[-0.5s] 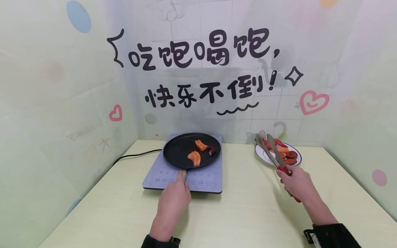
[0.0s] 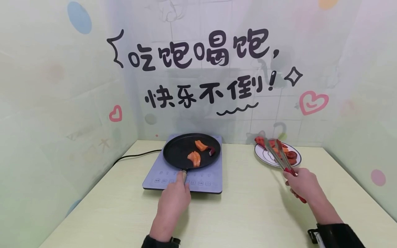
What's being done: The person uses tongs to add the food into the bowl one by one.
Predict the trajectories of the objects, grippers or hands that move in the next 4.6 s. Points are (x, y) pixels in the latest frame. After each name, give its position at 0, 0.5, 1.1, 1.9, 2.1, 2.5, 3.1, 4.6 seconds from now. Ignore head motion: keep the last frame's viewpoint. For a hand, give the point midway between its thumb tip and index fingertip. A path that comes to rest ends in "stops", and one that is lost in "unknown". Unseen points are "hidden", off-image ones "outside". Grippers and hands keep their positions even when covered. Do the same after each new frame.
metal tongs with red handle: (285, 166) (292, 167) (286, 170) (279, 172) (276, 172) (276, 173) (278, 173) (248, 168)
small reddish-brown meat piece: (279, 158) (279, 159) (269, 155) (267, 153) (266, 154) (265, 153) (262, 155) (228, 147)
right hand: (280, 174) (286, 178) (280, 179) (273, 179) (271, 180) (270, 180) (271, 179) (242, 175)

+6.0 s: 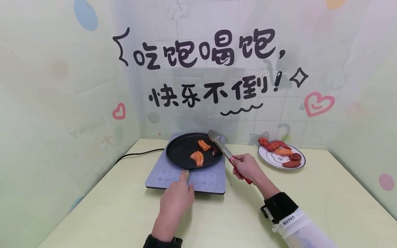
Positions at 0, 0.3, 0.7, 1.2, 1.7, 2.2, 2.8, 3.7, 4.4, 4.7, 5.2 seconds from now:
metal tongs with red handle: (230, 156) (229, 156) (231, 154) (234, 154) (239, 157) (250, 160) (253, 159) (264, 159) (271, 159) stops
right hand: (224, 161) (223, 161) (225, 159) (227, 160) (234, 162) (244, 166) (248, 164) (258, 166) (267, 171) stops

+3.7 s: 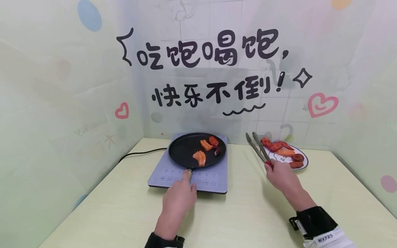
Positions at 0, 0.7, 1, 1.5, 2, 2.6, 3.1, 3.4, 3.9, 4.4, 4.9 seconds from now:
metal tongs with red handle: (266, 159) (273, 160) (274, 158) (274, 159) (267, 160) (267, 162) (269, 161) (268, 161) (267, 160) (266, 158) (270, 153)
large red chicken wing: (274, 146) (274, 146) (274, 146) (275, 145) (269, 145) (268, 147) (268, 147) (268, 147) (266, 146) (261, 142) (260, 136)
right hand: (260, 166) (269, 172) (270, 170) (272, 172) (265, 172) (265, 173) (267, 168) (267, 168) (264, 179) (263, 175) (269, 170)

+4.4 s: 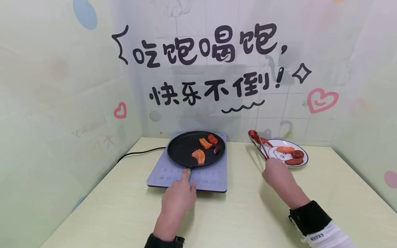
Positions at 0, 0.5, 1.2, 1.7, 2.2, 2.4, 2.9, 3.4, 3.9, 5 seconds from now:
metal tongs with red handle: (266, 156) (269, 151) (263, 141) (247, 144) (226, 155) (219, 153) (213, 148) (211, 147) (213, 145) (211, 155)
large red chicken wing: (260, 140) (259, 134) (242, 122) (214, 125) (192, 143) (187, 141) (185, 139) stops
right hand: (263, 173) (269, 167) (261, 158) (244, 160) (225, 169) (217, 165) (210, 159) (209, 159) (214, 158) (211, 166)

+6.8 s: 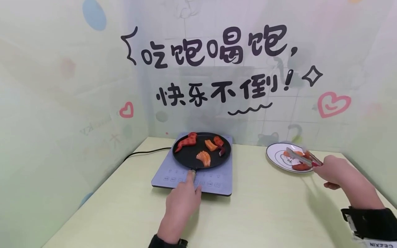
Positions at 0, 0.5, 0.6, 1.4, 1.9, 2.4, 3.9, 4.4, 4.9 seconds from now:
metal tongs with red handle: (311, 162) (307, 164) (306, 164) (302, 164) (304, 164) (308, 166) (308, 168) (312, 168) (316, 165)
orange chicken wing: (293, 154) (293, 154) (292, 154) (286, 154) (284, 153) (284, 153) (283, 154) (283, 155) (285, 150)

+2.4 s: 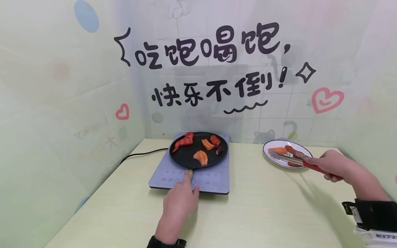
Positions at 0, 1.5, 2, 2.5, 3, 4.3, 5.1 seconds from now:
metal tongs with red handle: (303, 163) (303, 164) (307, 164) (311, 161) (307, 157) (275, 158) (247, 157)
orange chicken wing: (280, 150) (279, 151) (279, 152) (281, 147) (276, 142) (242, 141) (215, 140)
right hand: (304, 166) (303, 175) (308, 174) (312, 172) (307, 169) (275, 171) (246, 169)

